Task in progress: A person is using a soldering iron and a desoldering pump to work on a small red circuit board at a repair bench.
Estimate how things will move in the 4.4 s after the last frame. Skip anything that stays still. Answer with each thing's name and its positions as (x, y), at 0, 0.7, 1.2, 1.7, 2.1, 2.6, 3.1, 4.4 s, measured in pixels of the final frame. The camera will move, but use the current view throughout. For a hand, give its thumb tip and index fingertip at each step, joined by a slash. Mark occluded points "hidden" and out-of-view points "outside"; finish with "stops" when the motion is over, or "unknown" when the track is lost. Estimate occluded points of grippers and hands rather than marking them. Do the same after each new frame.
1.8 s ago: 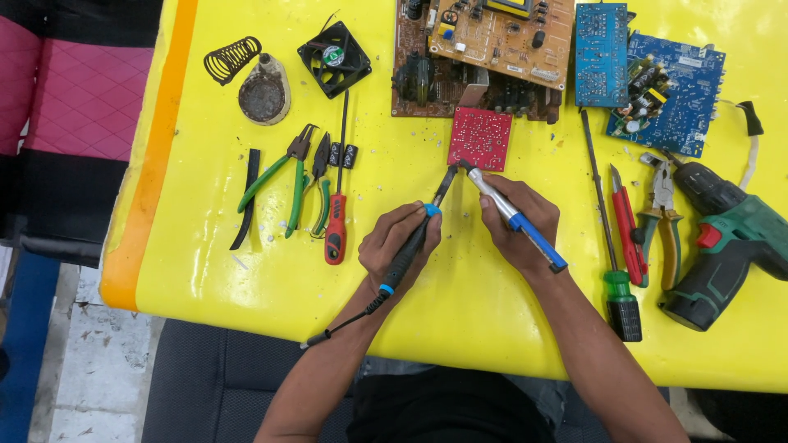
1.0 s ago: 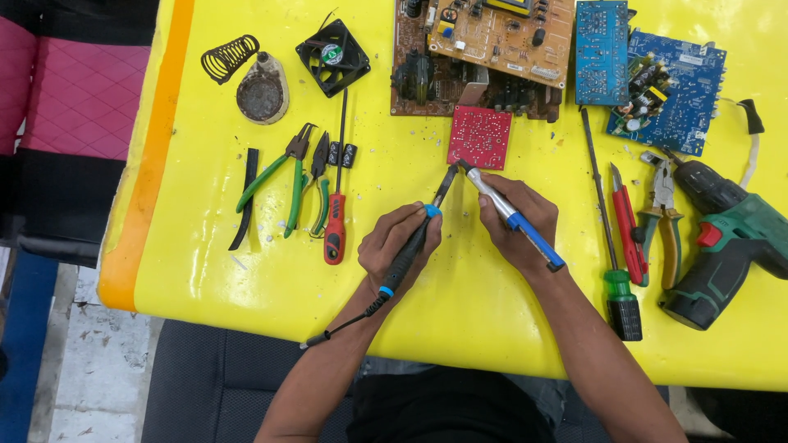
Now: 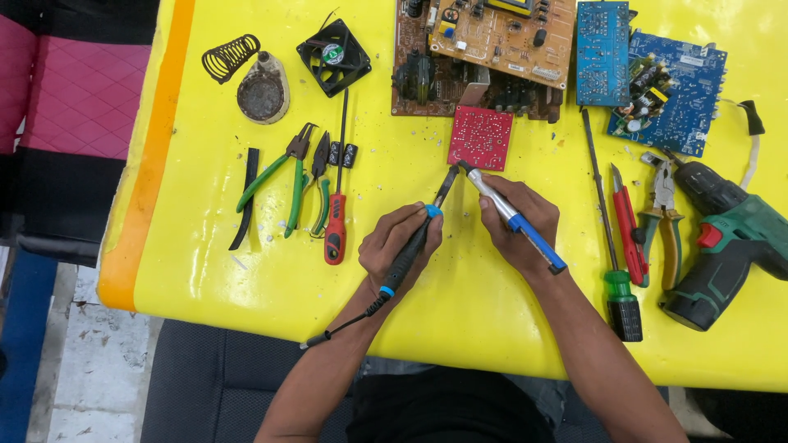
blue and silver desoldering pump: (512, 218) (513, 218) (511, 218) (510, 217) (510, 217) (511, 218) (510, 218) (535, 213)
right hand: (484, 193)/(483, 178) (485, 194)/(484, 179) (485, 195)/(483, 180) (484, 194)/(482, 179) (484, 195)/(482, 179) (484, 195)/(483, 180) (484, 194)/(482, 179) (508, 189)/(508, 172)

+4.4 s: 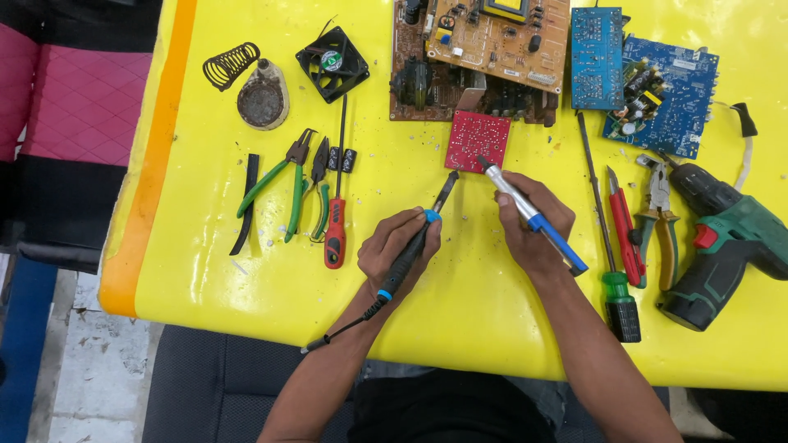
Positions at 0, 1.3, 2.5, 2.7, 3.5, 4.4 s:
black and blue soldering iron: (412, 250) (423, 220) (426, 222) (426, 222) (432, 223) (435, 224)
blue and silver desoldering pump: (532, 215) (533, 212) (545, 204) (540, 204) (536, 207) (542, 203)
left hand: (442, 226)/(427, 220) (456, 202)/(435, 194) (455, 200)/(440, 197) (455, 200)/(441, 197) (461, 203)/(446, 198) (462, 205)/(447, 200)
right hand: (505, 192)/(505, 176) (510, 192)/(515, 176) (525, 181)/(528, 168) (518, 182)/(521, 170) (512, 186)/(516, 172) (516, 182)/(521, 164)

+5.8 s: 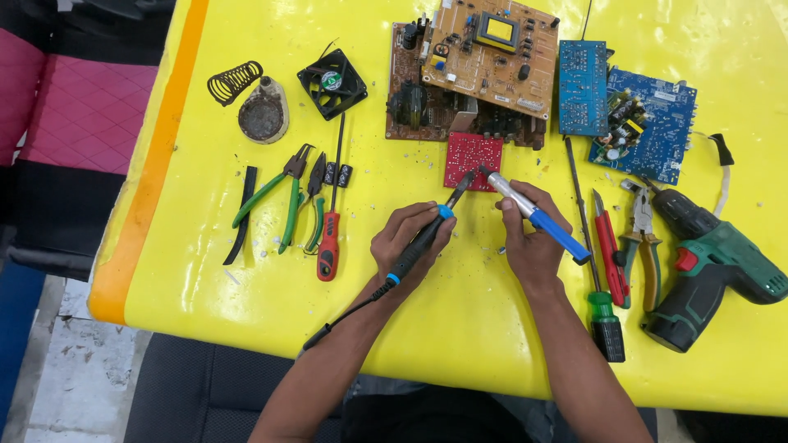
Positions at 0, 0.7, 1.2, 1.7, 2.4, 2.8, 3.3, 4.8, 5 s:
black and blue soldering iron: (424, 239) (415, 237) (413, 234) (414, 230) (407, 220) stops
blue and silver desoldering pump: (534, 214) (522, 216) (524, 203) (529, 200) (530, 199) (544, 180) (497, 195) (536, 209) (533, 207)
left hand: (452, 222)/(436, 215) (443, 217)/(428, 214) (440, 213)/(426, 211) (440, 210)/(425, 208) (434, 199)/(419, 198) stops
right hand: (508, 199)/(511, 184) (496, 201)/(499, 187) (497, 186)/(499, 176) (502, 185)/(504, 173) (505, 185)/(507, 172) (517, 166)/(517, 151) (475, 191)/(485, 157) (515, 196)/(525, 172) (507, 196)/(514, 181)

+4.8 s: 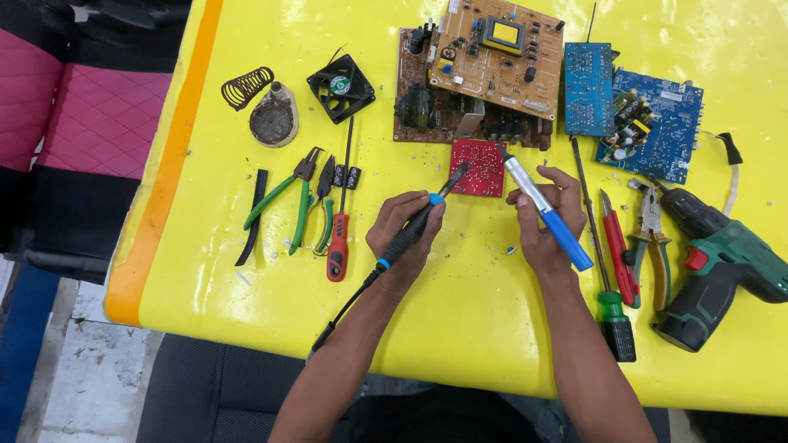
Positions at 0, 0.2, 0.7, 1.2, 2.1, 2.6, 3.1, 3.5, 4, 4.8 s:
blue and silver desoldering pump: (544, 208) (541, 207) (546, 207) (537, 205) (538, 200) (540, 197) (537, 198) (539, 198) (541, 194) (518, 206)
right hand: (523, 195)/(533, 172) (515, 196)/(522, 181) (517, 192)/(522, 179) (512, 187)/(516, 177) (514, 182)/(514, 171) (516, 180)/(516, 169) (514, 180)/(514, 170) (514, 181)/(514, 172) (515, 179)/(513, 167) (493, 194)/(493, 172)

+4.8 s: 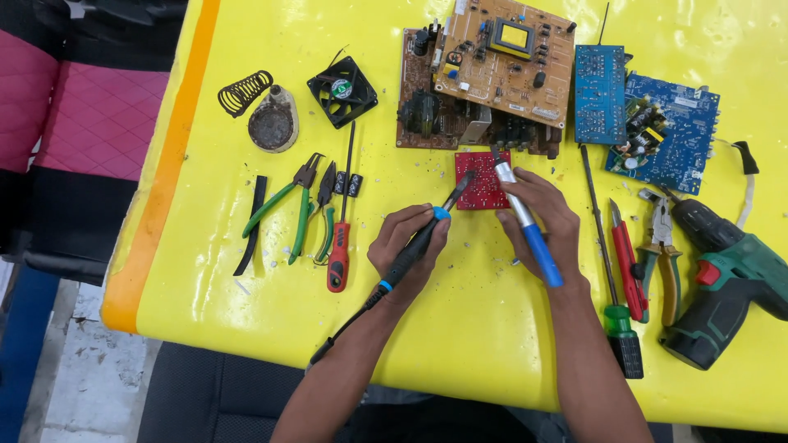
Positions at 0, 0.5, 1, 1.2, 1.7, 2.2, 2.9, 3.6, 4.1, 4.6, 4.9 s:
blue and silver desoldering pump: (527, 221) (546, 221) (549, 214) (555, 214) (551, 211) (561, 212) (548, 214) (544, 213) (548, 224) (542, 218) (539, 221)
right hand: (501, 207)/(501, 185) (524, 202)/(529, 188) (522, 199)/(524, 188) (525, 198)/(527, 186) (523, 193)/(525, 183) (528, 195)/(531, 182) (519, 196)/(521, 183) (519, 197)/(521, 184) (516, 209)/(520, 193) (514, 207)/(517, 192) (511, 208)/(513, 193)

